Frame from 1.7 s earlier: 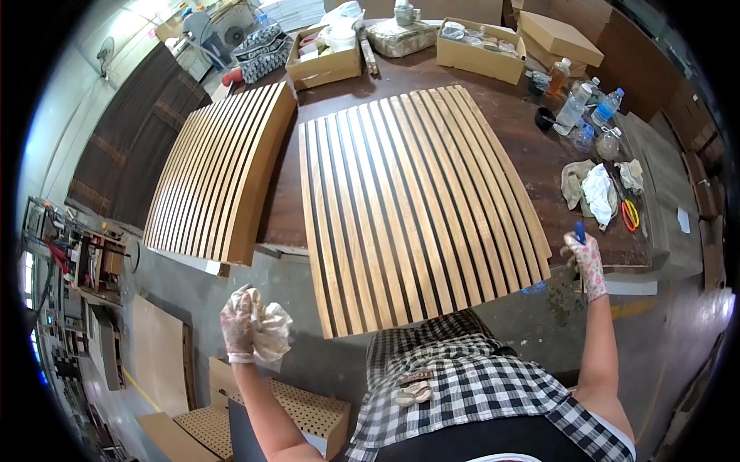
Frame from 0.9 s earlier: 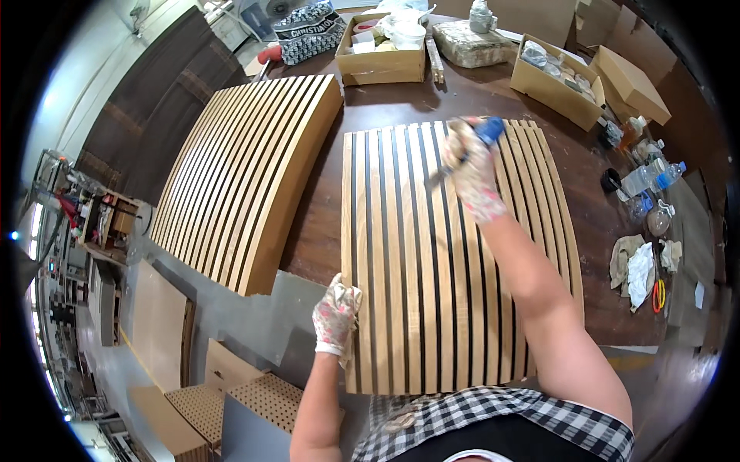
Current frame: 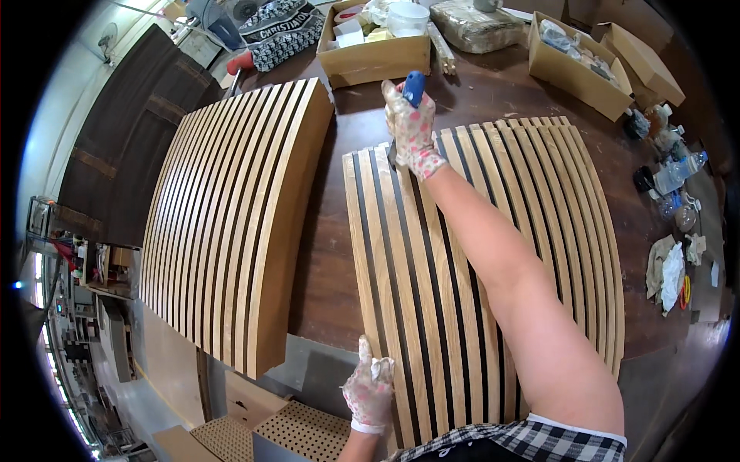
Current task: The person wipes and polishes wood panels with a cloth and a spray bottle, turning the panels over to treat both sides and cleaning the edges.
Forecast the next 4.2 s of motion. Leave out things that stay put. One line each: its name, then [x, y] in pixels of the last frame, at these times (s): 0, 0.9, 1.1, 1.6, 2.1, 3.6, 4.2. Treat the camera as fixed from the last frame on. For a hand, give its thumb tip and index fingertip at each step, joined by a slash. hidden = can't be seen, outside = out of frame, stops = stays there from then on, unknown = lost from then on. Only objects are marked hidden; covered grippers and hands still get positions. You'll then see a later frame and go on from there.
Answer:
blue-handled scraper: [406, 113] [405, 111] [404, 144] [388, 127] [385, 141] [370, 139] [367, 141]
right hand: [384, 85]/[393, 94] [388, 76]/[399, 86] [376, 114]/[390, 120] [366, 99]/[381, 110] [363, 113]/[374, 120] [349, 113]/[359, 122] [344, 108]/[353, 115]

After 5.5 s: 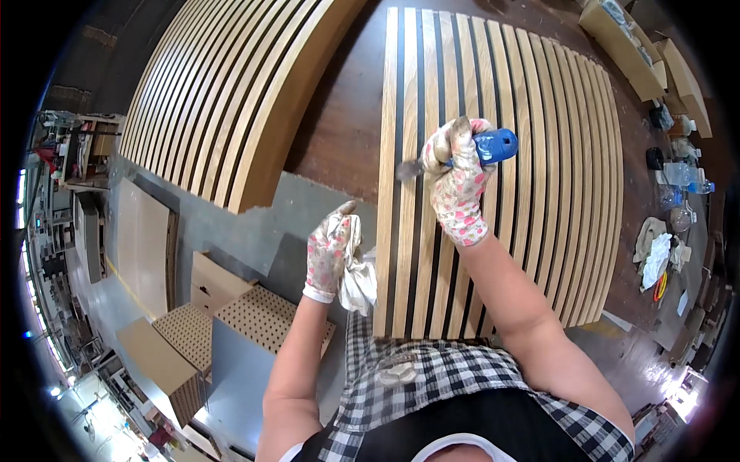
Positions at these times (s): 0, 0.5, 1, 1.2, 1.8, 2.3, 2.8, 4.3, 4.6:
slatted wood panel with black back: [503, 179] [503, 179] [499, 175] [501, 176] [499, 168] [487, 168] [490, 163] [494, 164] [497, 162]
blue-handled scraper: [462, 154] [437, 323] [424, 310] [562, 234] [579, 45] [537, 24] [531, 15] [531, 3] [578, 93]
off-white cloth: [356, 274] [347, 282] [355, 255] [353, 255] [367, 225] [367, 227] [367, 223] [359, 222] [356, 222]
left hand: [347, 220]/[352, 207] [337, 228]/[342, 216] [373, 201]/[354, 172] [365, 202]/[351, 179] [370, 205]/[353, 187] [366, 217]/[351, 190] [368, 211]/[352, 188] [362, 211]/[349, 190] [358, 209]/[340, 187]
right hand: [455, 136]/[456, 139] [424, 317]/[417, 306] [393, 319]/[400, 314] [553, 225]/[552, 213] [573, 17]/[577, 28] outside/[532, 6] outside outside [569, 88]/[557, 77]

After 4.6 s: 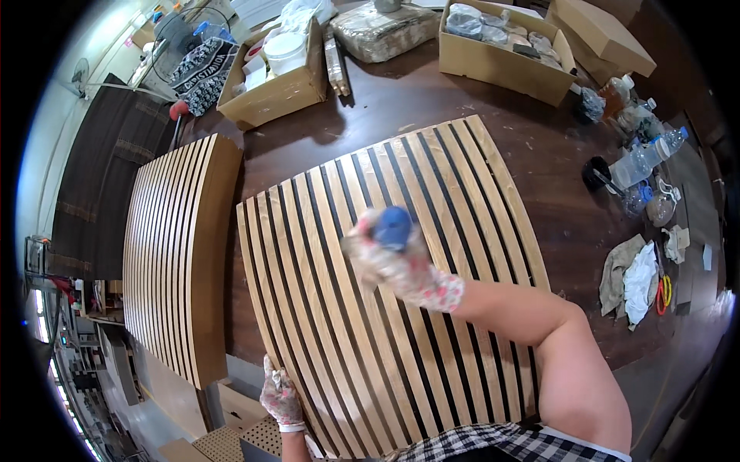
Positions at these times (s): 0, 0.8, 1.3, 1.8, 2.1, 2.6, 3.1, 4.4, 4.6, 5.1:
slatted wood panel with black back: [393, 295] [405, 294] [409, 295] [415, 301] [426, 307] [435, 294] [423, 282] [432, 298] [410, 286] [419, 304]
blue-handled scraper: [387, 234] [553, 289] [538, 299] [542, 283] [560, 252] [564, 234] [546, 228] [551, 219] [583, 197] [565, 359]
off-white cloth: [281, 380] [275, 374] [282, 386] [301, 403] [327, 414] [326, 423] [322, 416] [327, 430] [332, 422] [333, 418]
left hand: [280, 371]/[264, 357] [276, 365]/[267, 350] [277, 369]/[264, 354] [299, 391]/[287, 384] [323, 398]/[302, 386] [316, 400]/[301, 389] [317, 403]/[300, 391] [312, 399]/[299, 387] [315, 390]/[302, 381] [314, 391]/[302, 383]
right hand: [365, 244]/[354, 234] [541, 292]/[551, 287] [535, 308]/[547, 292] [536, 287]/[543, 276] [548, 259]/[551, 251] [552, 244]/[551, 243] [536, 236]/[536, 237] [541, 230]/[540, 234] [571, 206]/[572, 203] [556, 345]/[563, 344]

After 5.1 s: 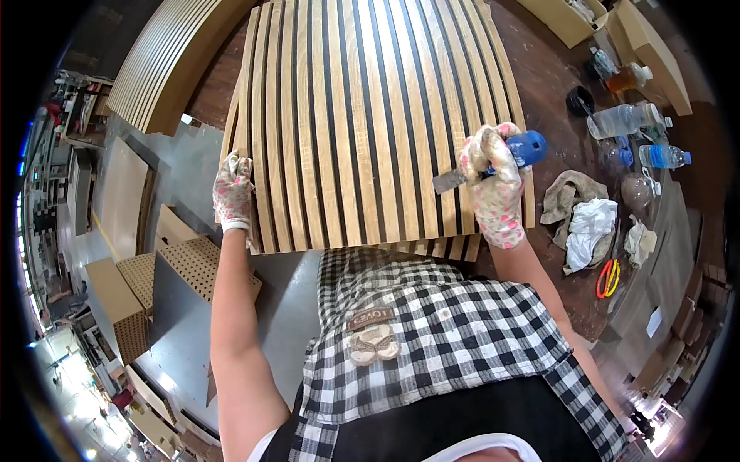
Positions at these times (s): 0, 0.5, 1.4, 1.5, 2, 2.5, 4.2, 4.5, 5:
slatted wood panel with black back: [376, 121] [388, 121] [386, 118] [388, 115] [378, 109] [403, 109] outside outside outside
blue-handled scraper: [495, 161] [436, 168] [422, 191] [418, 200] [452, 242] [567, 114] [640, 72] [679, 94] [667, 73]
off-white cloth: [246, 202] [266, 196] [273, 190] [277, 192] [272, 164] [257, 201] [165, 105] [167, 92] [153, 75]
left hand: [245, 160]/[237, 154] [258, 158]/[252, 155] [267, 148]/[259, 144] [268, 150]/[259, 143] [270, 150]/[262, 139] [256, 146]/[258, 140] [112, 85]/[119, 70] [118, 68]/[128, 51] [80, 73]/[98, 50]
right hand: [488, 134]/[495, 136] [422, 143]/[431, 142] [400, 169]/[408, 164] [410, 175]/[418, 175] [435, 221]/[445, 223] [553, 113]/[556, 116] [614, 47]/[620, 58] [653, 65]/[650, 64] [645, 43]/[646, 53]

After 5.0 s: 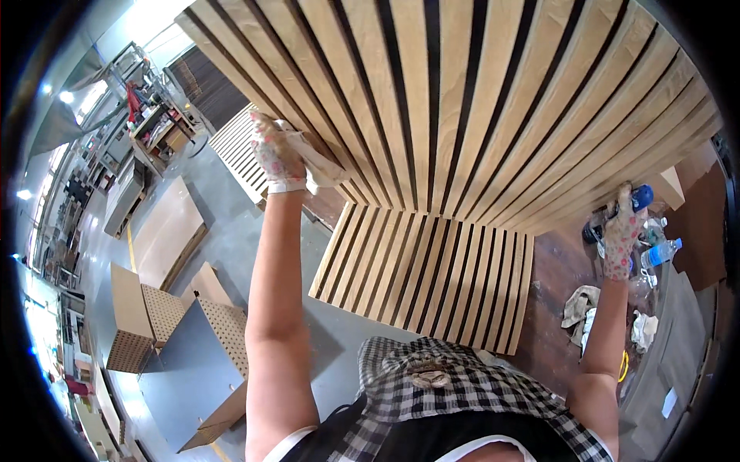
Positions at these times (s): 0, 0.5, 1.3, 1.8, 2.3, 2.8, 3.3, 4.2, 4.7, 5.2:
slatted wood panel with black back: [462, 110] [441, 147] [421, 294] [425, 293] [424, 288] [433, 286] [423, 282] [343, 204] [293, 152] [287, 128]
blue-handled scraper: [637, 199] [617, 233] [548, 332] [545, 329] [539, 365] [538, 351] [537, 358] [486, 334] [406, 203] [352, 163]
off-white cloth: [318, 164] [317, 184] [281, 259] [268, 289] [274, 316] [282, 343] [284, 362] [214, 271] [197, 222] [208, 171]
left hand: [256, 116]/[275, 108] [255, 151]/[264, 137] [271, 299]/[278, 292] [285, 285]/[291, 279] [293, 304]/[299, 301] [288, 304]/[295, 305] [297, 323]/[300, 316] [237, 226]/[233, 237] [216, 185]/[215, 188] [229, 140]/[230, 143]
right hand: [623, 184]/[625, 189] [602, 216]/[604, 210] [541, 320]/[540, 306] [525, 340]/[531, 323] [524, 362]/[523, 366] [524, 349]/[524, 359] [524, 351]/[525, 365] [472, 319]/[475, 330] [392, 201]/[396, 217] [343, 161]/[344, 174]

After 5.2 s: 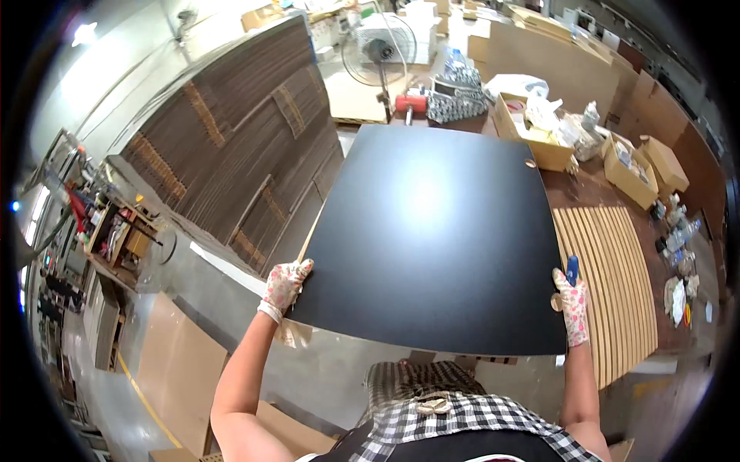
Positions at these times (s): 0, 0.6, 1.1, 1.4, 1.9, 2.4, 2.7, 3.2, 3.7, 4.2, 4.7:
slatted wood panel with black back: [434, 237] [449, 244] [446, 246] [446, 248] [447, 229] stops
blue-handled scraper: [572, 273] [579, 292] [531, 348] [525, 354] [540, 364] [590, 404] [615, 400] [641, 342] [648, 291] [646, 285] [637, 287]
off-white cloth: [294, 330] [244, 291] [271, 310] [271, 308] [254, 283] [497, 395] [556, 321] [552, 294] [541, 287] stops
left hand: [307, 270]/[308, 271] [258, 241]/[259, 235] [291, 262]/[290, 257] [288, 260]/[288, 254] [254, 234]/[249, 214] [520, 354]/[516, 355] [560, 287]/[559, 277] [553, 300]/[559, 289] [541, 296]/[543, 277] [542, 298]/[541, 275] [539, 299]/[541, 283]
right hand: [554, 271]/[566, 286] [564, 293]/[571, 299] [518, 351]/[521, 351] [511, 357]/[521, 352] [530, 369]/[537, 356] [581, 404]/[578, 403] [608, 399]/[605, 397] [634, 339]/[632, 334] [642, 286]/[643, 287] [642, 284]/[644, 281] [633, 289]/[636, 289]

